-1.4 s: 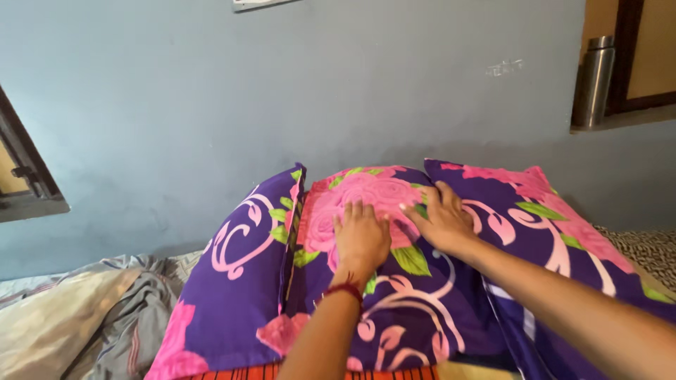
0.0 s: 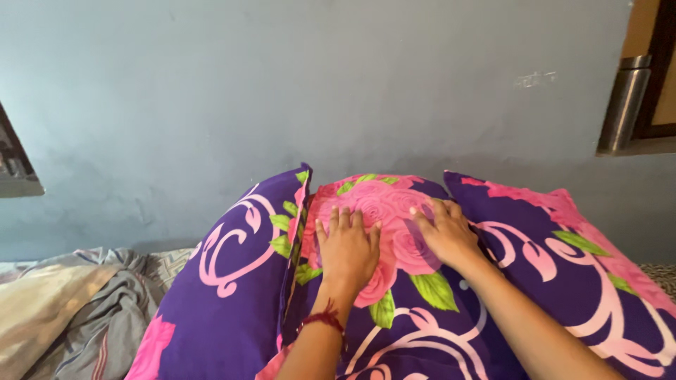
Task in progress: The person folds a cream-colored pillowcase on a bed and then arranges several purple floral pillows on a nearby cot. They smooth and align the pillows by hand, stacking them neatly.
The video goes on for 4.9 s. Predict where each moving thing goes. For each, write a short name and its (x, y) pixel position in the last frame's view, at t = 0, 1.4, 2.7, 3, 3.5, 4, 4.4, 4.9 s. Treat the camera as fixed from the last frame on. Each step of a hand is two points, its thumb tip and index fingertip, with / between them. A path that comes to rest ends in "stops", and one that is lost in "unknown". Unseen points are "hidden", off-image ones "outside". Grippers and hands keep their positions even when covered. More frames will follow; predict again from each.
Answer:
purple floral pillow: (230, 283) (242, 287) (247, 285) (254, 289) stops
left hand: (375, 223)/(354, 206) (308, 203)/(305, 209) (336, 216)/(313, 191) (337, 229)/(316, 201) (401, 215)/(385, 195) (411, 224)/(401, 203) (375, 221)/(356, 206) (395, 216)/(382, 195)
right hand: (413, 213)/(430, 197) (404, 227)/(423, 204) (363, 220)/(382, 190) (366, 228)/(385, 197) (415, 216)/(417, 197) (419, 223)/(425, 203) (420, 222)/(437, 200) (401, 219)/(407, 188)

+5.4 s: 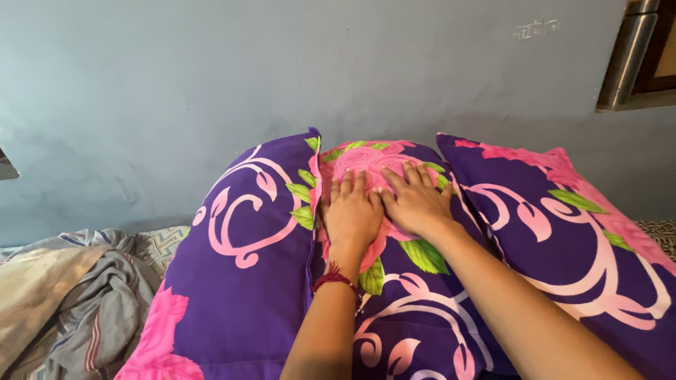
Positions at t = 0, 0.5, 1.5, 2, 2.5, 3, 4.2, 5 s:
cream satin pillow: (37, 293) (37, 293) (37, 293) (37, 293) (37, 293) (37, 293) (37, 293) outside
left hand: (372, 190)/(361, 171) (374, 190)/(347, 180) (561, 213)/(515, 191) (551, 218)/(492, 197) (435, 128)/(401, 113) (64, 161)/(73, 174) outside outside
right hand: (382, 193)/(387, 168) (400, 189)/(419, 164) (566, 199)/(573, 185) (598, 191)/(618, 198) (543, 92)/(542, 109) (271, 89)/(296, 103) outside outside

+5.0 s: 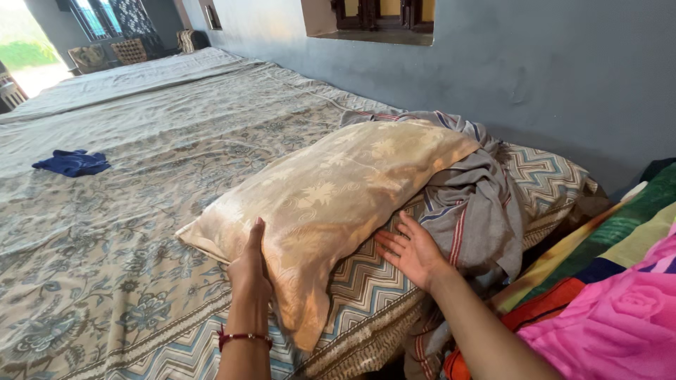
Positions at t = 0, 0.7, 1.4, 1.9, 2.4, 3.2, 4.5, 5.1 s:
cream satin pillow: (327, 201) (347, 216) (353, 209) (356, 205) (358, 228) (352, 262) (346, 260) (405, 246)
left hand: (260, 220)/(262, 242) (267, 170)/(247, 188) (312, 173)/(289, 185) (304, 168)/(281, 183) (288, 188)/(268, 215) (262, 213)/(257, 236) (289, 198)/(284, 207) (320, 162)/(317, 185)
right hand: (403, 214)/(399, 225) (413, 202)/(390, 206) (407, 189)/(396, 190) (408, 197)/(392, 202) (425, 208)/(403, 204) (443, 246)/(426, 241) (412, 205)/(406, 217) (500, 181)/(502, 164)

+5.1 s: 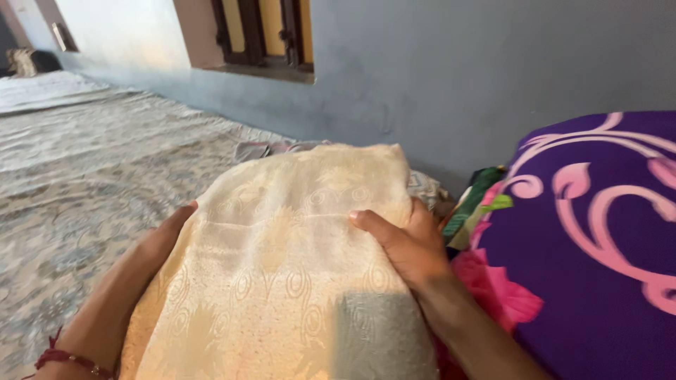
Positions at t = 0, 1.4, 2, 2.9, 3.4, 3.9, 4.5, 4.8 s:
cream satin pillow: (290, 285) outside outside outside outside outside outside outside
left hand: (190, 206)/(194, 230) (585, 120)/(577, 123) (595, 129)/(581, 167) (521, 197)/(505, 193) (568, 133)/(534, 185) outside/(614, 137) (653, 124)/(578, 172) (556, 161)/(535, 190)
right hand: (354, 213)/(359, 195) outside outside outside outside outside outside outside

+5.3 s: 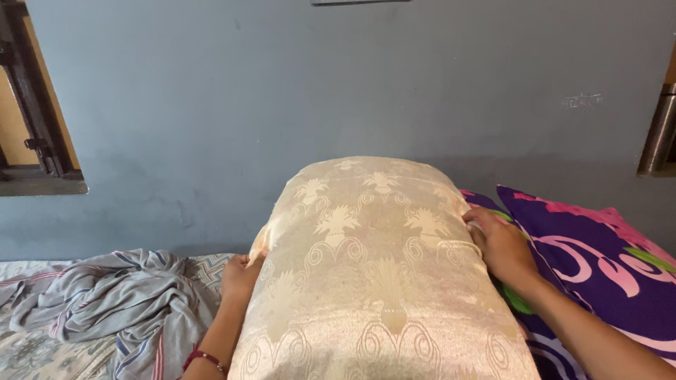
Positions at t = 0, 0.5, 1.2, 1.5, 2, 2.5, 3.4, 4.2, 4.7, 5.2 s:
cream satin pillow: (375, 280) (367, 281) (366, 284) (363, 283) (370, 284) (374, 272) (371, 279) (373, 262) (371, 280) (372, 261)
left hand: (266, 254)/(254, 268) (240, 279)/(251, 296) (243, 280)/(247, 289) (222, 275)/(221, 284) (245, 287)/(224, 276) outside/(374, 314) outside (356, 349)/(365, 335) outside (369, 204)/(366, 177)
right hand: (469, 228)/(468, 218) (483, 264)/(484, 275) (489, 275)/(473, 298) (515, 309)/(520, 330) (518, 311)/(521, 305) outside/(450, 376) outside (419, 347)/(421, 339) outside (378, 220)/(369, 193)

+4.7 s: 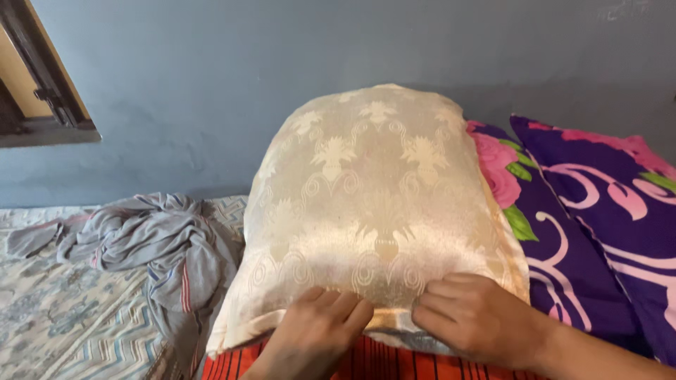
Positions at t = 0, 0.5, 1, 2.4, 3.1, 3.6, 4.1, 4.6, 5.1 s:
cream satin pillow: (375, 216) (375, 198) (375, 198) (375, 198) (375, 198) (375, 198) hidden hidden hidden
left hand: (363, 329)/(360, 316) (361, 131)/(358, 103) (338, 150)/(302, 139) (364, 135)/(349, 115) (327, 126)/(309, 120) (599, 188)/(559, 156) unknown
right hand: (427, 334)/(419, 317) (371, 146)/(361, 119) (368, 156)/(403, 129) (410, 128)/(434, 112) (433, 132)/(454, 119) outside unknown

